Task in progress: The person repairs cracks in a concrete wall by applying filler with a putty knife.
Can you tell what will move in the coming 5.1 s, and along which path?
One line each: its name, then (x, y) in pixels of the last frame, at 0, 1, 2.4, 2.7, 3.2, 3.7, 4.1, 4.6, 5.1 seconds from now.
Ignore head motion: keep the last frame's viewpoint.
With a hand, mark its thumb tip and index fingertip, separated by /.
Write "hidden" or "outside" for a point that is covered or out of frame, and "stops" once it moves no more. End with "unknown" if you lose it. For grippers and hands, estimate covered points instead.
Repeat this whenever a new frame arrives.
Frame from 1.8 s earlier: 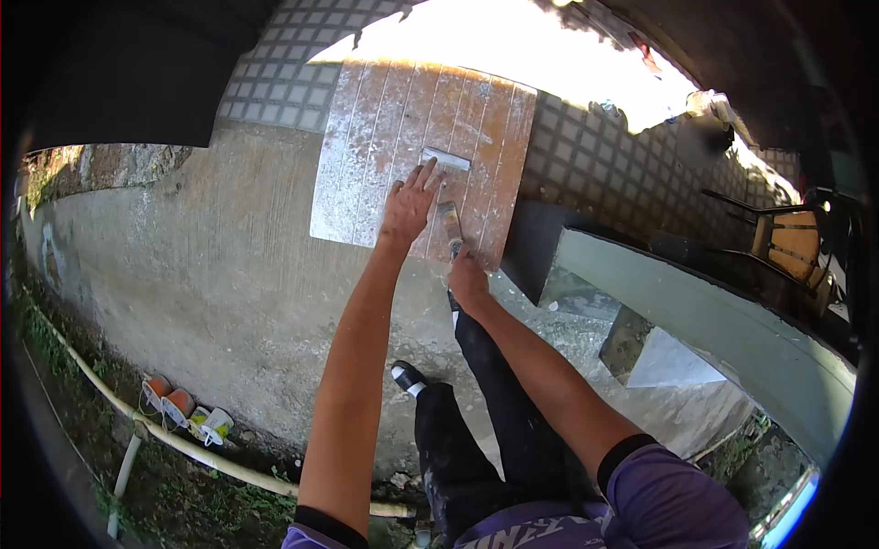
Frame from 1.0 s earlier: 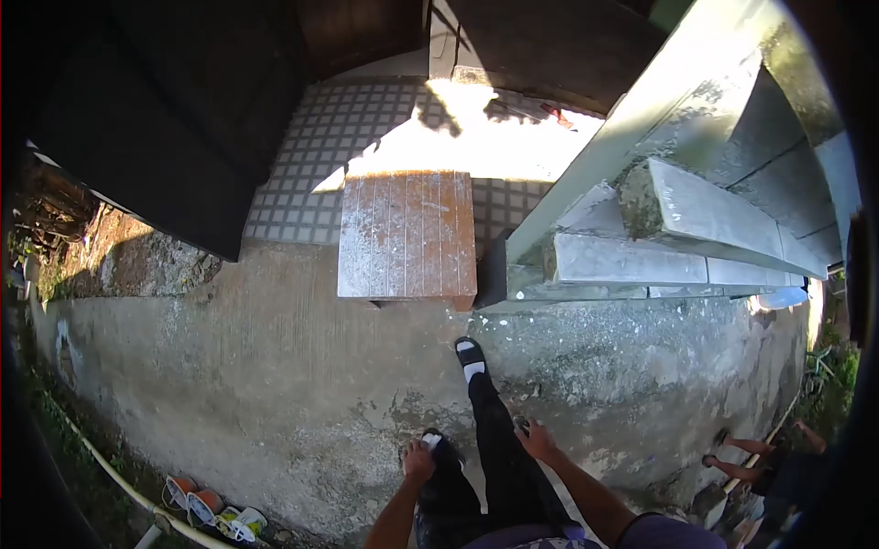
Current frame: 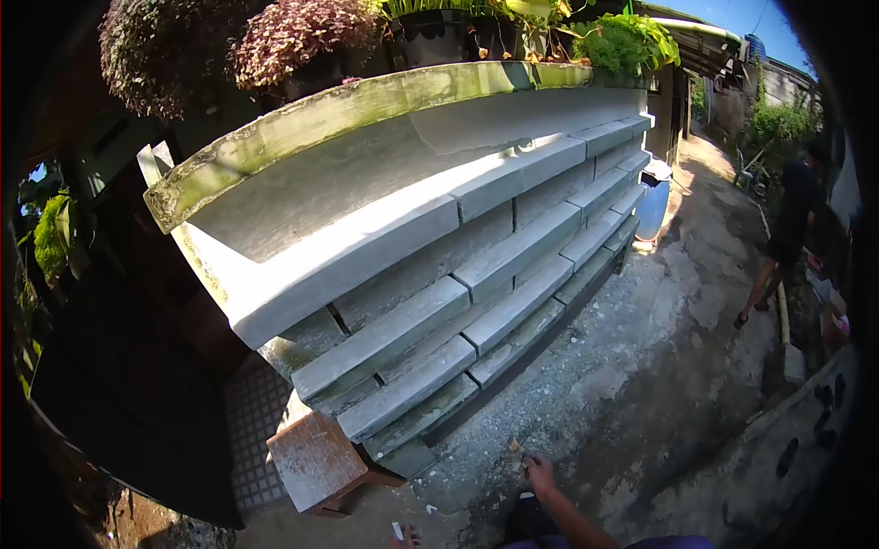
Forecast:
black-handled putty knife: (522, 456) (435, 180) (408, 169) (407, 168) (402, 157) (392, 148) (396, 154) (395, 152) (408, 158)
small gray-white roll of sandpaper: (398, 531) (342, 288) (342, 276) (344, 279) (339, 285) stops
left hand: (412, 528)/(410, 526) (345, 287)/(330, 251) (355, 262)/(336, 245) (355, 264)/(336, 247) (349, 277)/(335, 249) stops
right hand: (526, 461)/(523, 457) (402, 196)/(422, 186) (384, 197)/(401, 187) (386, 209)/(402, 192) (376, 194)/(395, 183) (361, 182)/(381, 171) (375, 199)/(391, 182) (371, 195)/(389, 178) (382, 196)/(399, 180)

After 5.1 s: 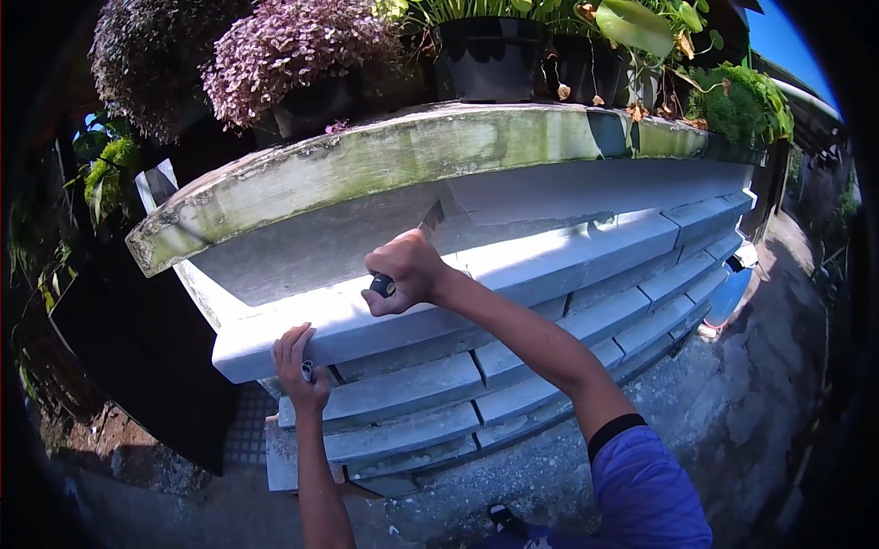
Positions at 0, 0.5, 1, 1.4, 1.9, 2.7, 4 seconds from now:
black-handled putty knife: (412, 246) (428, 245) (412, 281) (457, 287) (442, 285) (441, 267) (433, 281)
right hand: (362, 297)/(391, 276) (378, 295)/(406, 273) (371, 348)/(393, 319) (413, 357)/(439, 319) (410, 353)/(431, 319) (404, 326)/(426, 297) (395, 341)/(417, 307)

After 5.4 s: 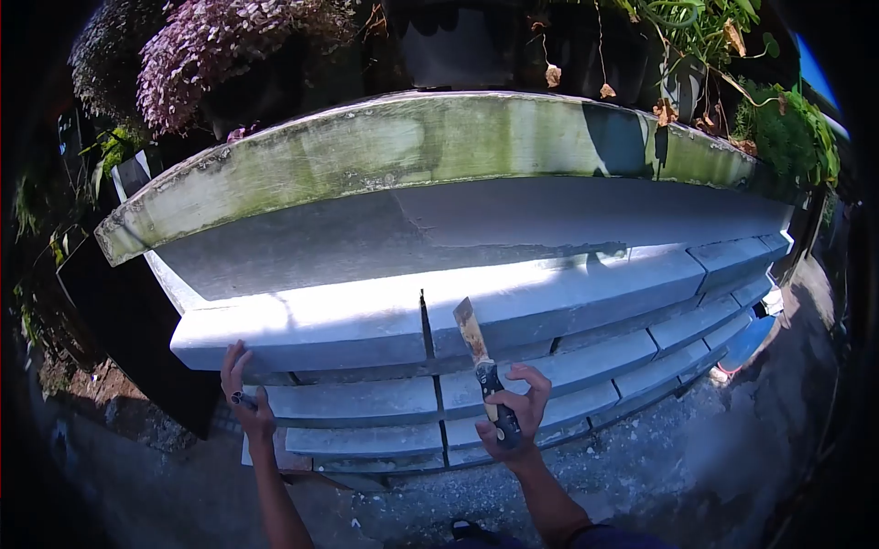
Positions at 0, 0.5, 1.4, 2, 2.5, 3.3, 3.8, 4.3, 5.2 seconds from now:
black-handled putty knife: (486, 371) (516, 427) (597, 500) (714, 285) (675, 224) (677, 222) (682, 226) (684, 225) (672, 229)
small gray-white roll of sandpaper: (244, 401) (319, 490) outside (476, 482) (480, 505) (493, 471) (511, 369) stops
left hand: (261, 386)/(249, 355) (379, 518)/(376, 511) (435, 545)/(432, 537) (493, 467)/(483, 456) (496, 492)/(487, 484) (510, 441)/(502, 428) (517, 347)/(512, 316) (519, 340)/(507, 317) (522, 341)/(508, 319)
right hand: (472, 410)/(495, 393) (545, 445)/(544, 436) (592, 501)/(597, 487) (728, 275)/(737, 271) (671, 204)/(694, 203) (670, 194)/(683, 195) (675, 199)/(687, 201) (679, 196)/(686, 199) (668, 203)/(675, 208)

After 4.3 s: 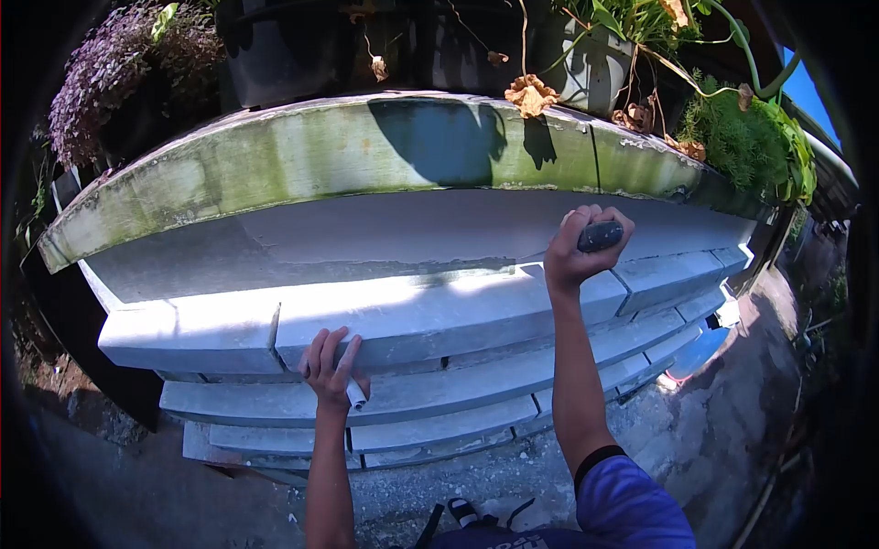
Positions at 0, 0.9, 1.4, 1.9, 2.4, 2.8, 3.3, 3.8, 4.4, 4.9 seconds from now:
black-handled putty knife: (577, 244) (556, 249) (559, 250) (557, 249) (553, 250) (557, 235) (565, 237) (569, 241) (554, 240) (545, 240)
right hand: (571, 208)/(583, 212) (553, 216)/(563, 223) (550, 213)/(561, 225) (545, 213)/(558, 221) (541, 217)/(554, 228) (552, 206)/(560, 216) (571, 206)/(575, 217) (563, 208)/(572, 219) (554, 206)/(563, 217) (537, 209)/(546, 218)

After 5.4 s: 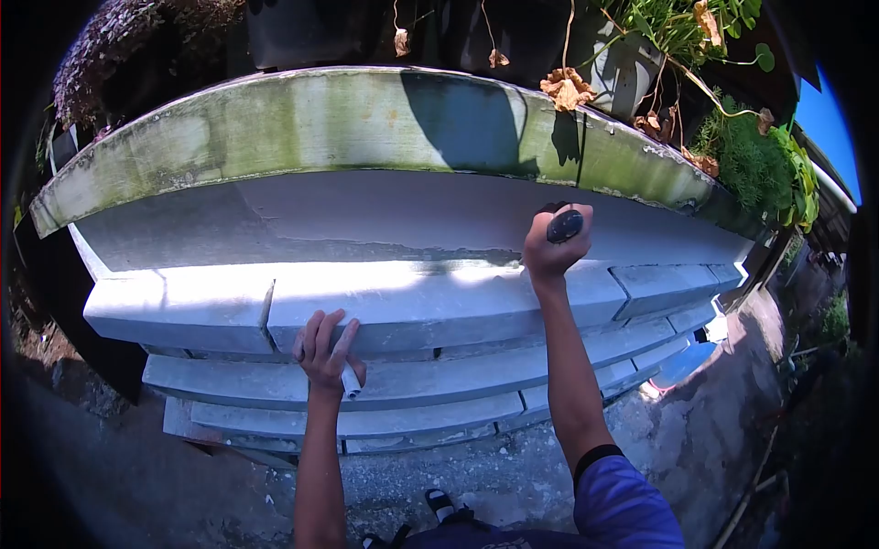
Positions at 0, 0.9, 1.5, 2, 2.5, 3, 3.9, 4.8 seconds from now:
black-handled putty knife: (554, 236) (548, 237) (565, 249) (574, 255) (569, 253) (562, 253) (587, 251) (588, 252)
right hand: (554, 205)/(560, 219) (543, 204)/(553, 217) (560, 217)/(573, 227) (566, 216)/(577, 230) (564, 217)/(574, 229) (551, 217)/(564, 230) (580, 214)/(590, 230) (588, 213)/(591, 231)

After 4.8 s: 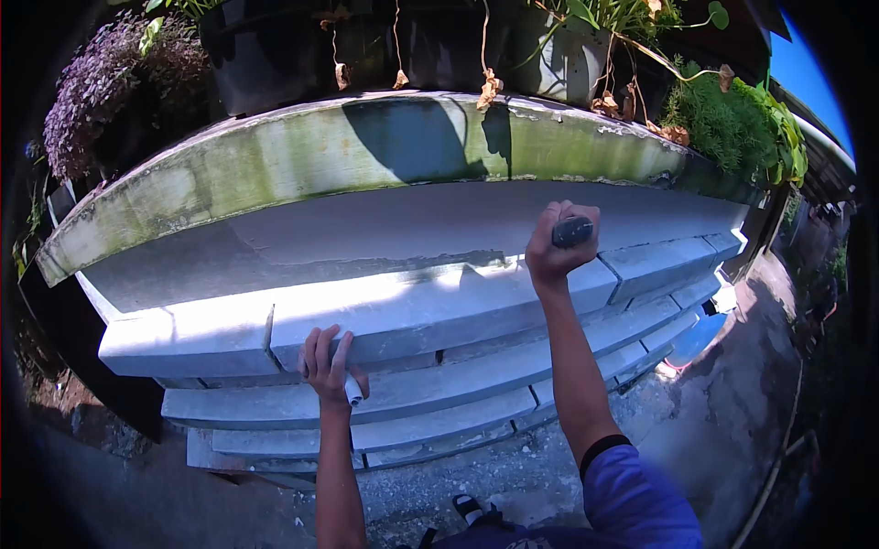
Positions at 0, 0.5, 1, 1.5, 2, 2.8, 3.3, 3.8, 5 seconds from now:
black-handled putty knife: (558, 240) (612, 312) (651, 438) (667, 450) (681, 482) (665, 514) (610, 502) (476, 508) (583, 397)
small gray-white roll of sandpaper: (352, 390) (351, 390) (442, 357) (574, 310) (634, 299) (589, 424) (337, 543) hidden (256, 466)
left hand: (357, 359)/(347, 334) (352, 363)/(343, 335) (438, 356)/(432, 293) (556, 322)/(558, 260) (613, 304)/(614, 257) (575, 428)/(605, 393) outside/(324, 535) outside (265, 439)/(256, 419)
right hand: (553, 202)/(558, 219) (622, 289)/(635, 298) (655, 420)/(652, 431) (676, 433)/(669, 445) (690, 466)/(683, 475) (679, 496)/(673, 506) (601, 490)/(607, 491) (492, 489)/(493, 489) (595, 423)/(586, 405)

